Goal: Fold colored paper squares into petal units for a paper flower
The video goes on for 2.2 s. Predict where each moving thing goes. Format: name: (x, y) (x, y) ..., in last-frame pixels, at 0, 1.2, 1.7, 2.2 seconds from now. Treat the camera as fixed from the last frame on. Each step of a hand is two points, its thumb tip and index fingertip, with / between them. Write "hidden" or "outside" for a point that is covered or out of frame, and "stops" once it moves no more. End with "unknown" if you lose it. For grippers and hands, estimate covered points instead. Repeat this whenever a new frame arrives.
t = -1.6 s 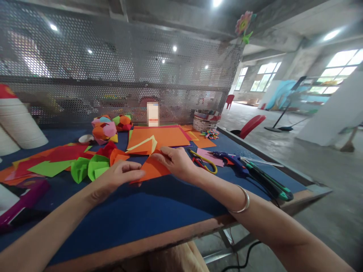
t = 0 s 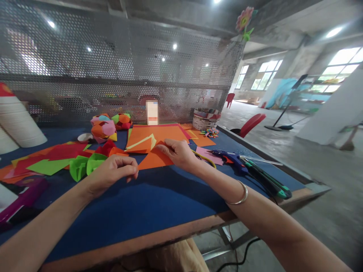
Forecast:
orange paper square: (154, 159) (146, 179) (147, 177) (147, 175)
right hand: (157, 147)/(168, 154) (147, 165)/(152, 167) (149, 161)/(151, 165) (152, 161)/(146, 161)

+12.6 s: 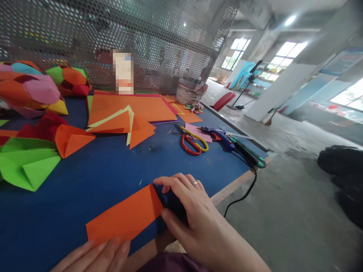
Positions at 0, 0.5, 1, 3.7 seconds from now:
orange paper square: (127, 218) (125, 219) (116, 209) (100, 145)
right hand: (167, 210)/(152, 188) (154, 202)/(149, 173) (138, 168)/(128, 183) (148, 256)/(142, 256)

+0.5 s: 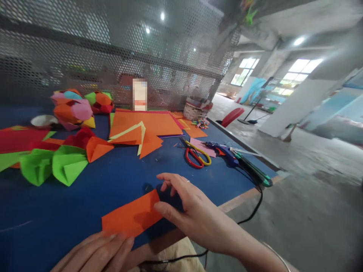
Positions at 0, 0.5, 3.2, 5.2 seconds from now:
orange paper square: (133, 216) (127, 206) (121, 154) (133, 165)
right hand: (157, 205)/(155, 180) (147, 175)/(138, 186) (150, 240)/(145, 248) (142, 157)/(144, 164)

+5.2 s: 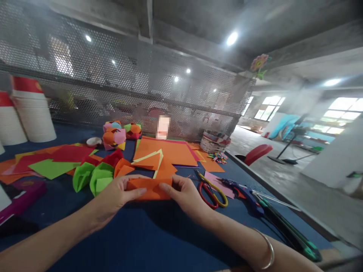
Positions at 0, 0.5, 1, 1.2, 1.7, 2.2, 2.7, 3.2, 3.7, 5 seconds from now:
orange paper square: (150, 189) (154, 191) (154, 196) (154, 208) (155, 212) (158, 214) (155, 217) (158, 216) (160, 213) (156, 216)
right hand: (158, 183)/(158, 190) (163, 187)/(166, 194) unknown

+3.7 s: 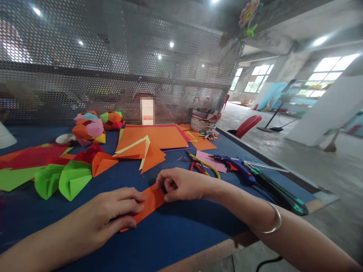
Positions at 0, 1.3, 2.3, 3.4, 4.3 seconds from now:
orange paper square: (147, 203) (143, 207) (138, 209) (142, 206) (141, 212)
left hand: (133, 218)/(144, 215) (122, 219)/(144, 229) (106, 254)/(119, 242) (123, 249)/(133, 230) (136, 188)/(134, 189)
right hand: (165, 203)/(158, 192) (145, 206)/(155, 193) (146, 206)/(155, 193) (155, 208)/(155, 190) (151, 201)/(148, 194)

